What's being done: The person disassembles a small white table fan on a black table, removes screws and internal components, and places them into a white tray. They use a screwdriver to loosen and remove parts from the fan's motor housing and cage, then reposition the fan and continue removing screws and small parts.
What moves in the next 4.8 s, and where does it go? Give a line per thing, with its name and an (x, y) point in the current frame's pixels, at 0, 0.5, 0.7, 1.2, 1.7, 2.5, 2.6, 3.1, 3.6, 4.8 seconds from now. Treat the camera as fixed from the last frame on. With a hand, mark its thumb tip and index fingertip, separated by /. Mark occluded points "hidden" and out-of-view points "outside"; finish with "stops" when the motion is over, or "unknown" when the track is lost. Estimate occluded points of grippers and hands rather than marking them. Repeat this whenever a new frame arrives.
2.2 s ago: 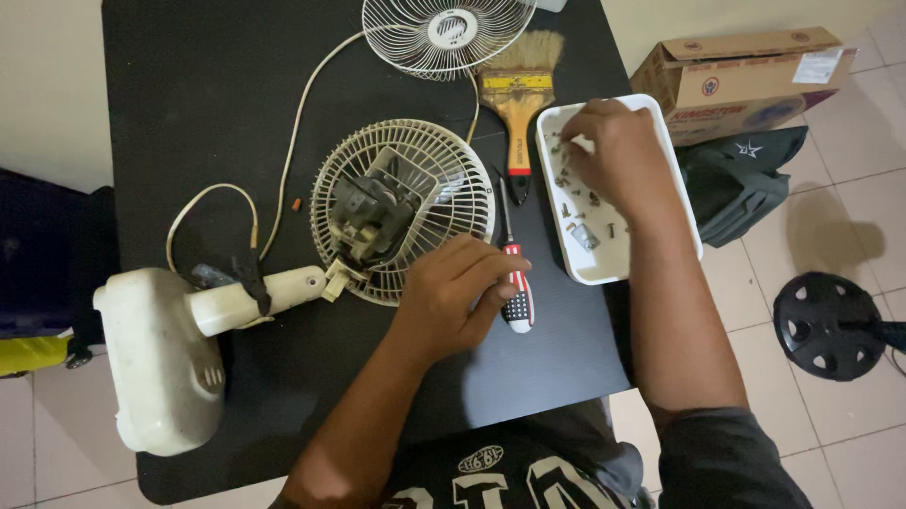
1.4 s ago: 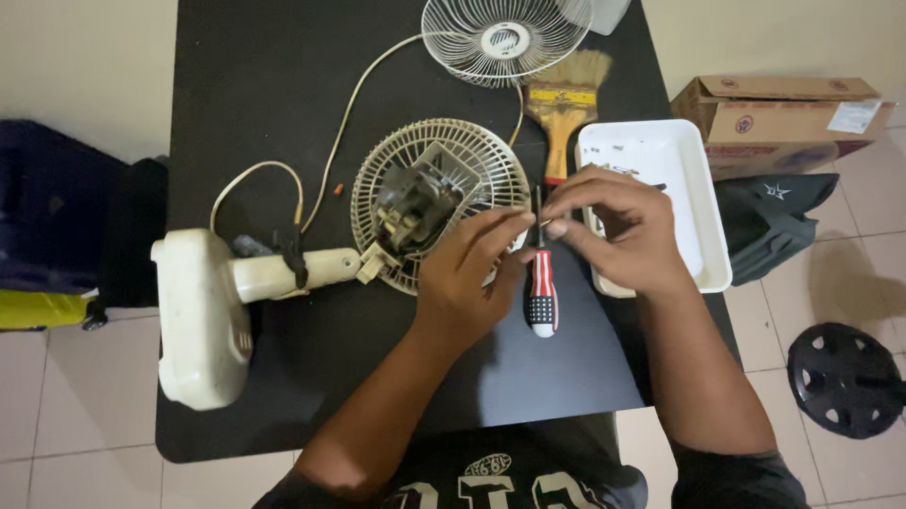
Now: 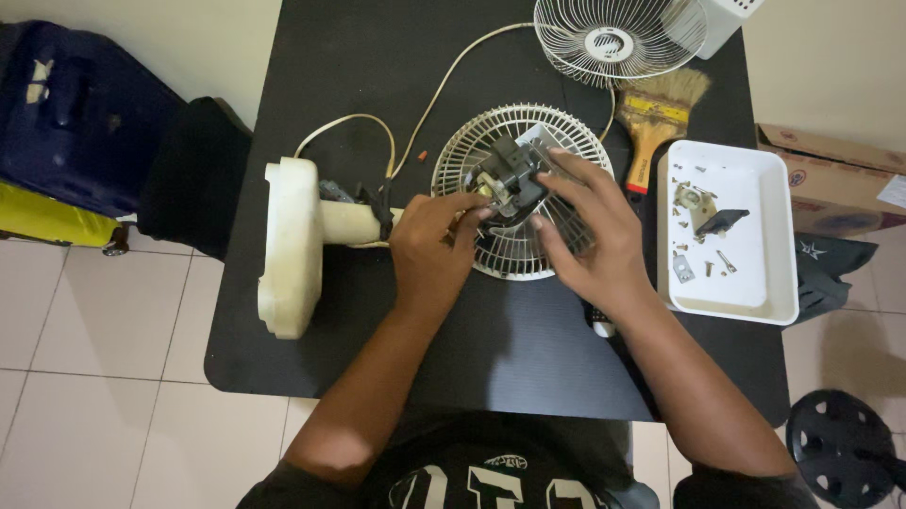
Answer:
left hand: (485, 210)/(479, 198) (481, 206)/(477, 196) (480, 206)/(478, 198) (484, 209)/(479, 195) (483, 207)/(482, 200) (486, 207)/(472, 184) (487, 206)/(473, 186) (490, 208)/(469, 182) (488, 206)/(475, 195) (485, 201)/(474, 199)
right hand: (538, 222)/(544, 178) (525, 226)/(532, 185) (526, 228)/(531, 185) (523, 231)/(531, 187) stops

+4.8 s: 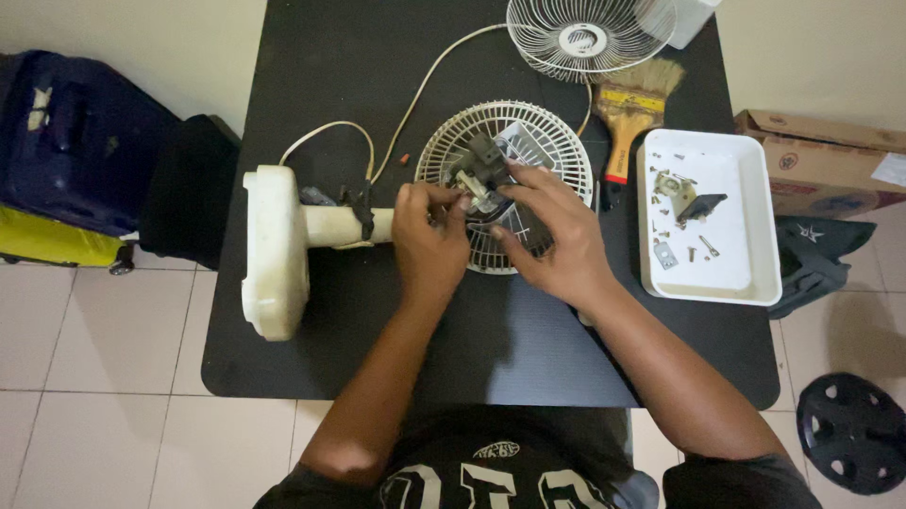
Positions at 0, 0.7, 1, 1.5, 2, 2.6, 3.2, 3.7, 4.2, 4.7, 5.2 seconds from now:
small white table fan with exposed motor: (474, 181) (480, 178) (481, 179) (484, 181) (489, 181) (492, 182) (493, 181) (492, 180) (490, 180) (488, 180) (482, 181)
right hand: (497, 234)/(504, 191) (506, 231)/(514, 185) (504, 232)/(514, 187) (511, 233)/(519, 186) (515, 233)/(526, 186) (516, 233)/(527, 188) (517, 232)/(526, 190) (515, 233)/(524, 189) (515, 233)/(522, 188) stops

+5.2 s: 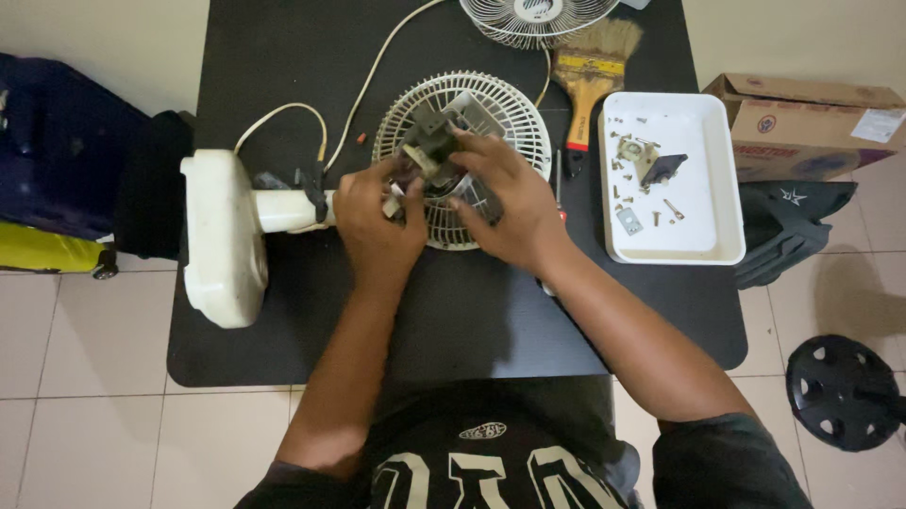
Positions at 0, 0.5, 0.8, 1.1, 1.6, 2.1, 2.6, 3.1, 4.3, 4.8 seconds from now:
left hand: (417, 181)/(397, 162) (413, 186)/(397, 167) (409, 186)/(392, 166) (409, 185)/(392, 166) (412, 185)/(393, 166) (410, 182)/(398, 181) (411, 177)/(397, 176) (410, 176)/(401, 171) stops
right hand: (455, 204)/(456, 154) (434, 187)/(448, 121) (424, 172)/(427, 111) (428, 165)/(432, 113) (429, 168)/(429, 110) (430, 177)/(430, 116) (431, 177)/(433, 114) (432, 183)/(439, 116) (437, 182)/(454, 119) (434, 183)/(453, 121)

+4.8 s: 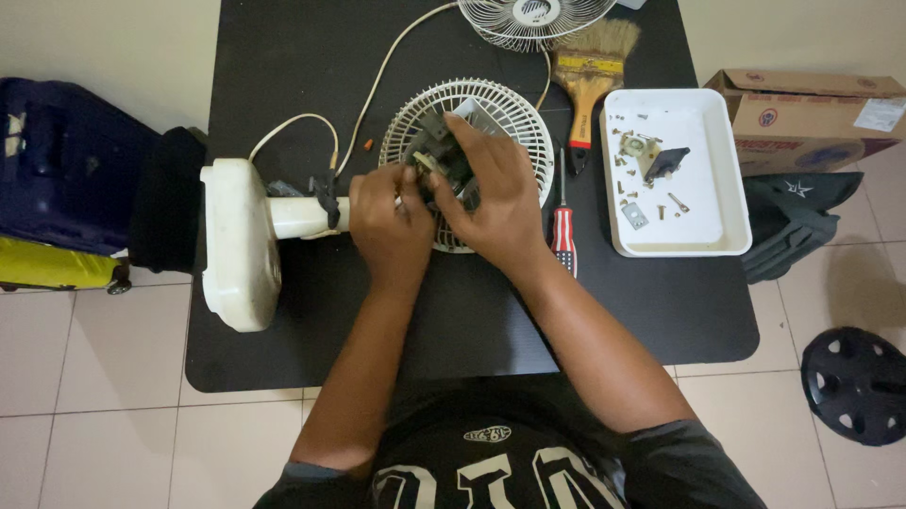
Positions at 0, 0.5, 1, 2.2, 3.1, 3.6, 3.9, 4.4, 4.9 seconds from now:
left hand: (408, 170)/(406, 169) (418, 173)/(413, 168) (406, 169)/(404, 184) (620, 201)/(619, 189) (601, 160)/(604, 139) (602, 162)/(605, 141) (604, 167)/(608, 148) (604, 166)/(608, 149) (609, 171)/(613, 155)
right hand: (433, 178)/(449, 115) (438, 178)/(453, 116) (441, 182)/(459, 113) (634, 178)/(629, 161) (616, 180)/(616, 165) (647, 163)/(646, 152) (656, 152)/(658, 143) (678, 135)/(685, 131) (673, 135)/(684, 115)

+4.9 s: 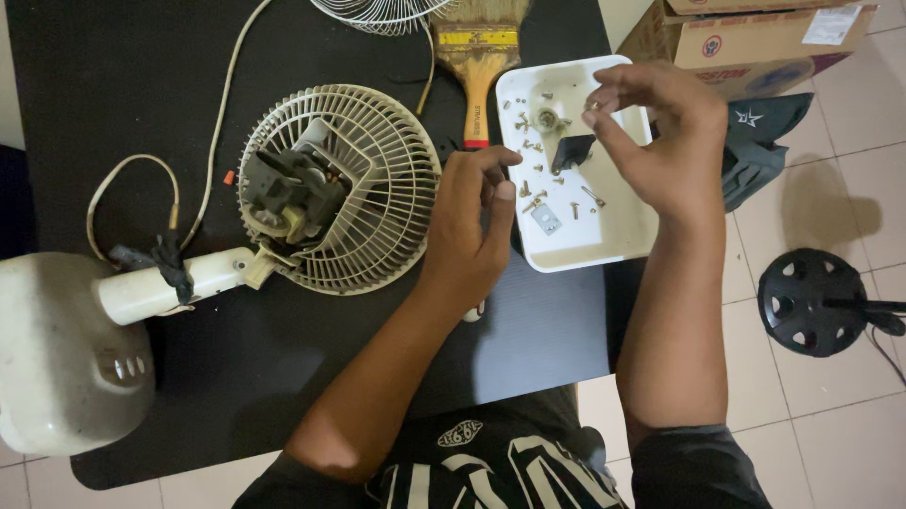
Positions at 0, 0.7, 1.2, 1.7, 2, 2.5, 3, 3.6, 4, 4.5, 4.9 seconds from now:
screwdriver with stars-and-stripes handle: (474, 310) (474, 310) (474, 310) (474, 310) (474, 310) (474, 310) (474, 310) (444, 294) (409, 290) (306, 236) (221, 240)
small metal screw: (593, 107) (576, 116) hidden hidden hidden hidden hidden hidden hidden hidden hidden
small metal screw: hidden hidden hidden hidden (537, 160) (510, 171) (409, 264) hidden hidden hidden hidden
left hand: (509, 185)/(514, 160) (508, 185)/(515, 159) (512, 185)/(518, 162) (508, 182)/(514, 158) (508, 183)/(516, 160) (508, 180)/(505, 159) (401, 270)/(387, 259) (250, 267)/(227, 255) (246, 252)/(228, 241) (261, 248)/(248, 241) (257, 249)/(246, 238)
right hand: (595, 113)/(604, 87) (581, 122)/(582, 104) (570, 160)/(564, 139) (561, 176)/(550, 152) (550, 172)/(543, 150) (523, 168)/(530, 161) (463, 228)/(460, 220) (460, 301)/(493, 279) (450, 303)/(469, 261) (354, 219)/(360, 207) (280, 228)/(293, 207)

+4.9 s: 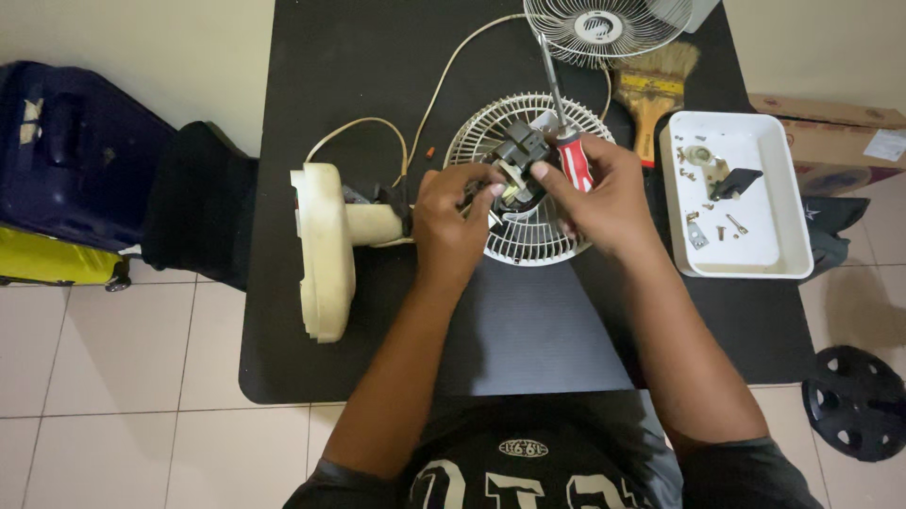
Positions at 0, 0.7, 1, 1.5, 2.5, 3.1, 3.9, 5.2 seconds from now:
screwdriver with stars-and-stripes handle: (569, 146) (564, 144) (560, 150) (553, 158) (558, 165) (551, 175) (553, 172) (573, 147)
left hand: (498, 187)/(495, 176) (500, 187)/(495, 174) (502, 187)/(497, 176) (503, 182)/(496, 171) (499, 180)/(496, 163) (502, 177)/(494, 155) (506, 179)/(495, 152) (530, 176)/(519, 146)
right hand: (535, 170)/(541, 159) (529, 183)/(542, 144) (531, 189)/(543, 142) (530, 188)/(549, 142) (534, 190)/(550, 144) (535, 195)/(555, 141) (531, 193)/(557, 144) (547, 173)/(559, 128)

